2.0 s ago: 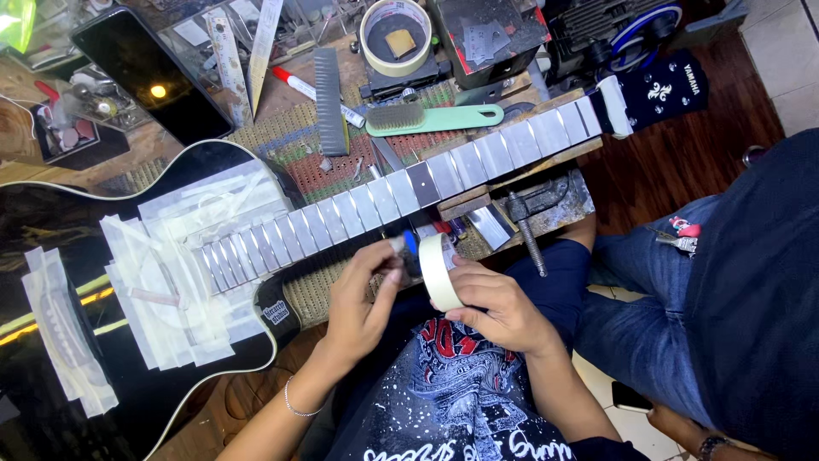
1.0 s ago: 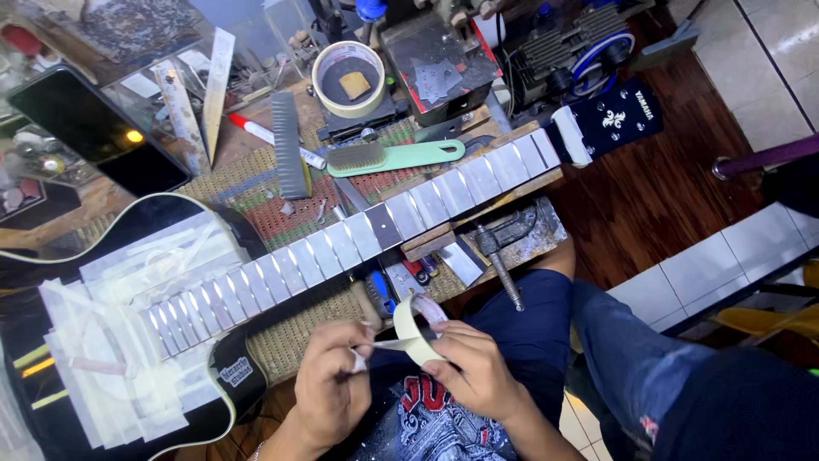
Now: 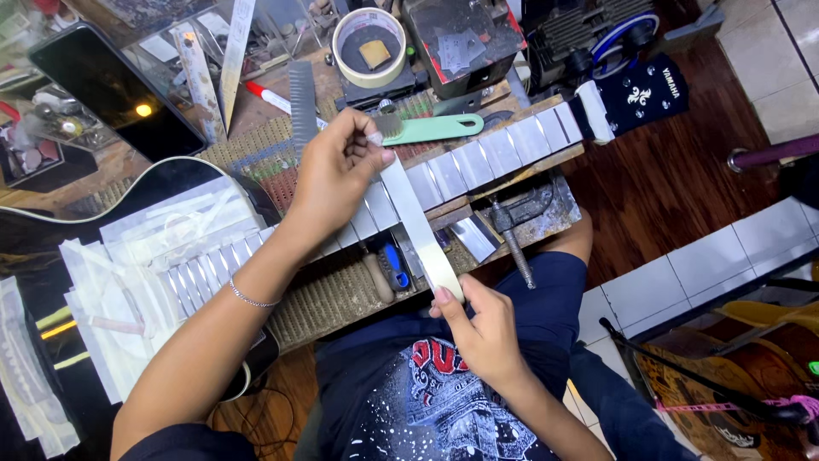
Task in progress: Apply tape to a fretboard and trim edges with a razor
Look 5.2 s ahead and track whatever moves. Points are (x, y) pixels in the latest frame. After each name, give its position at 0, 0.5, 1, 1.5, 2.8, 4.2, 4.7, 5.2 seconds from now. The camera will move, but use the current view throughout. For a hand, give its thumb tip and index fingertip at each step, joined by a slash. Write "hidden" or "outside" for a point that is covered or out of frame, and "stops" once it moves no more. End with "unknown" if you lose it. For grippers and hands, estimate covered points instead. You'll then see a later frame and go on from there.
masking tape roll: (447, 287) (440, 282) (440, 282) (441, 287) (440, 286) (438, 280) (425, 276) (414, 269)
left hand: (389, 156)/(373, 146) (392, 161)/(377, 147) (401, 169)/(386, 140) (401, 161)/(384, 141) (402, 166)/(390, 150) (397, 168)/(390, 147) (412, 214)/(403, 130) (403, 175)/(397, 121)
right hand: (438, 291)/(446, 313) (437, 293)/(439, 309) (440, 293)/(437, 308) (439, 298)/(437, 317) (442, 296)/(438, 316) (438, 296)/(431, 300) (434, 293)/(435, 290) (453, 276)/(452, 280)

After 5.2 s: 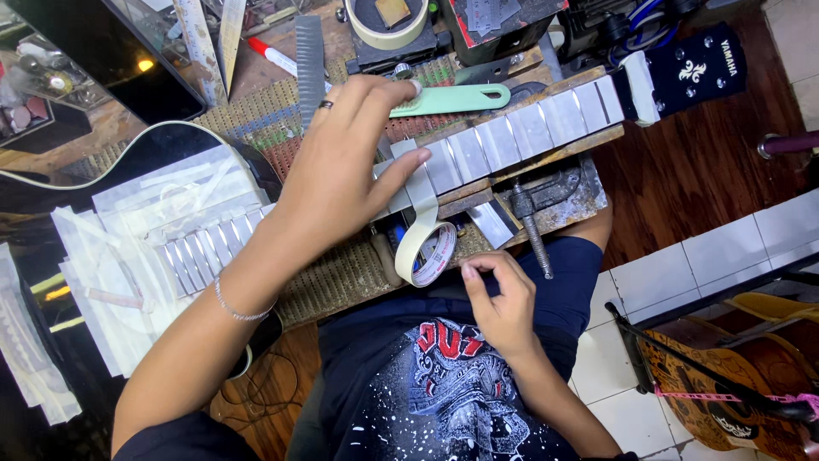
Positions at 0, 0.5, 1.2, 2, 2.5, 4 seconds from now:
masking tape roll: (426, 254) (426, 254) (426, 254) (426, 254) (445, 251) (449, 268)
razor blade: hidden hidden hidden (416, 247) (467, 233) (405, 219)
left hand: (419, 154)/(416, 92) (382, 267)/(380, 245) (398, 270)/(404, 221) (368, 262)/(370, 251) (417, 275)/(396, 236) (456, 292)/(432, 267)
right hand: (466, 265)/(465, 268) (466, 264)/(467, 263) (426, 254)/(424, 249) (421, 254)/(426, 249) (479, 229)/(473, 229) (427, 210)/(423, 218)

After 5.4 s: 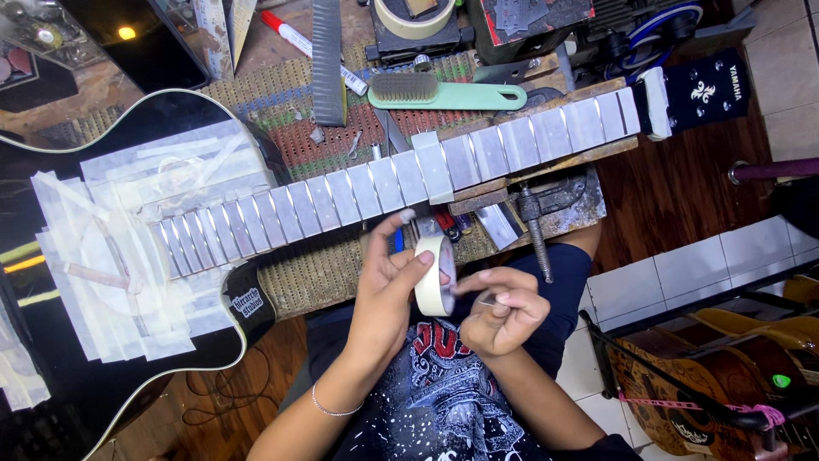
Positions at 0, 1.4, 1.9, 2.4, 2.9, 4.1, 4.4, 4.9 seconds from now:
masking tape roll: (434, 275) (435, 246) stops
razor blade: (490, 302) (435, 263) (437, 263) (402, 259) (399, 128) (401, 120) stops
left hand: (430, 255)/(411, 216) (420, 258)/(404, 231) (425, 260)/(409, 236) (387, 256)/(372, 228) (389, 111)/(378, 80) stops

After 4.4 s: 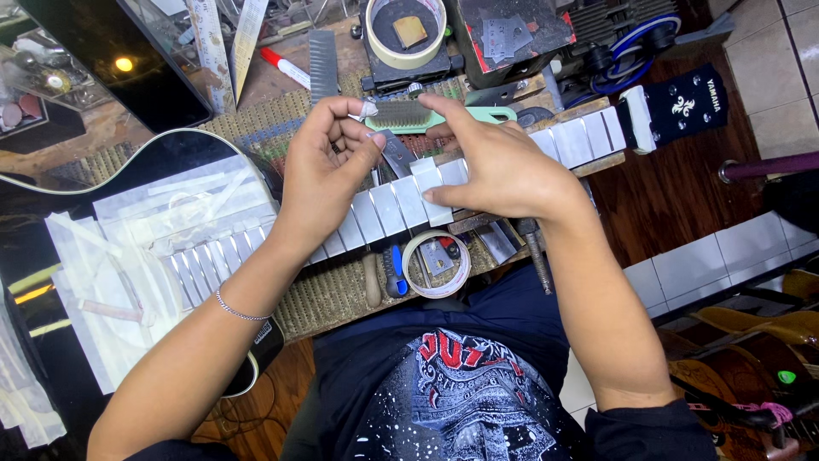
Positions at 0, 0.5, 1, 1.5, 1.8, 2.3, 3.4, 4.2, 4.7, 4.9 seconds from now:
razor blade: (395, 147) (396, 147) (438, 185) (428, 178) (426, 178) (425, 179) hidden (440, 226) stops
left hand: (377, 138)/(368, 109) (383, 140)/(367, 111) (416, 179)/(411, 148) (398, 187)/(401, 136) (396, 185)/(395, 130) (397, 186)/(395, 127) (398, 185)/(396, 128) (403, 190)/(398, 131) stops
right hand: (436, 199)/(425, 97) (443, 240)/(428, 103) (444, 197)/(446, 167) (440, 184)/(431, 163) (437, 184)/(429, 164) (437, 184)/(427, 166) (444, 243)/(432, 234) (450, 235)/(441, 219) (448, 236)/(438, 223) (446, 239)/(435, 226)

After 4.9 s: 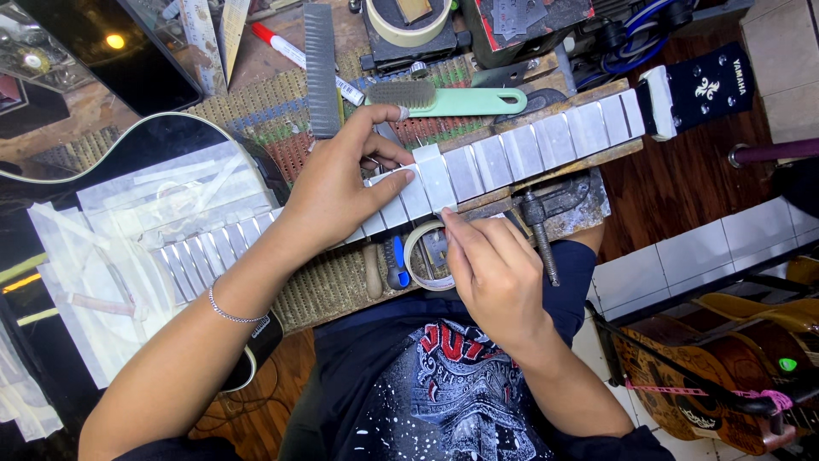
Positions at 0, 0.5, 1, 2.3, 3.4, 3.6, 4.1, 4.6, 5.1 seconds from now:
razor blade: (440, 218) (446, 224) (446, 218) (448, 223) (446, 225) (439, 231) (486, 223) (481, 229) (483, 233)
left hand: (406, 180)/(400, 116) (410, 191)/(406, 122) (410, 192)/(413, 130) (411, 185)/(419, 138) (420, 206)/(449, 157) (418, 209)/(452, 165) (430, 209)/(452, 180) (385, 142)/(394, 99) (320, 119)/(346, 77)
right hand: (452, 230)/(441, 217) (459, 234)/(450, 219) (457, 224)/(449, 206) (456, 229)/(457, 209) (453, 233)/(455, 211) (448, 238)/(450, 214) (490, 225)/(495, 202) (486, 231)/(492, 211) (488, 238)/(489, 216)

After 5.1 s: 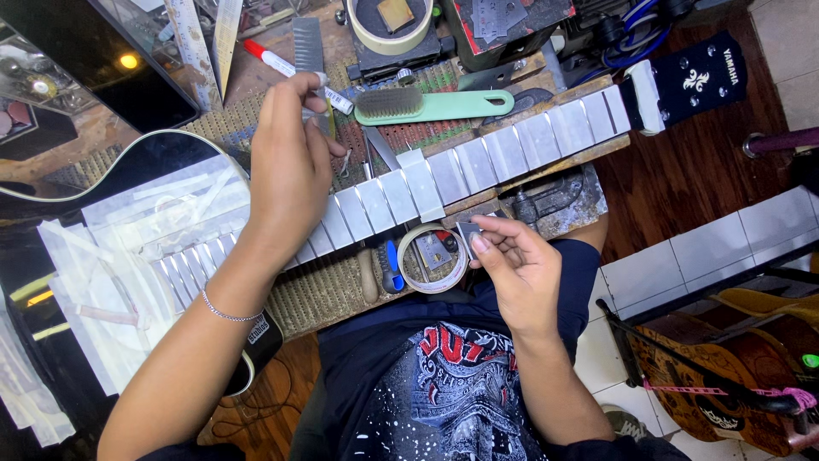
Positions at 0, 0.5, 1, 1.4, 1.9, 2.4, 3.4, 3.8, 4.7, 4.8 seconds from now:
razor blade: (470, 237) (472, 234) (480, 230) (528, 185) (526, 184) (530, 184) hidden hidden hidden (496, 246)
black acoustic guitar: (234, 257) (234, 257) (234, 257) (234, 257) (234, 257) (234, 257) (233, 271) (230, 277) (225, 282) (225, 282)
left hand: (301, 131)/(324, 90) (411, 183)/(381, 113) (430, 210)/(426, 140) (427, 212)/(428, 129) (418, 218)/(422, 124) (415, 222)/(413, 130) (412, 235)/(411, 149) (427, 228)/(390, 125) (386, 184)/(362, 113) (380, 184)/(354, 112)
right hand: (474, 242)/(476, 219) (479, 238)/(479, 217) (485, 234)/(490, 213) (530, 185)/(540, 171) (525, 188)/(541, 171) (533, 192)/(548, 170) (529, 185)/(526, 212) (465, 223)/(469, 211) (474, 221)/(465, 215) (477, 225)/(475, 220)

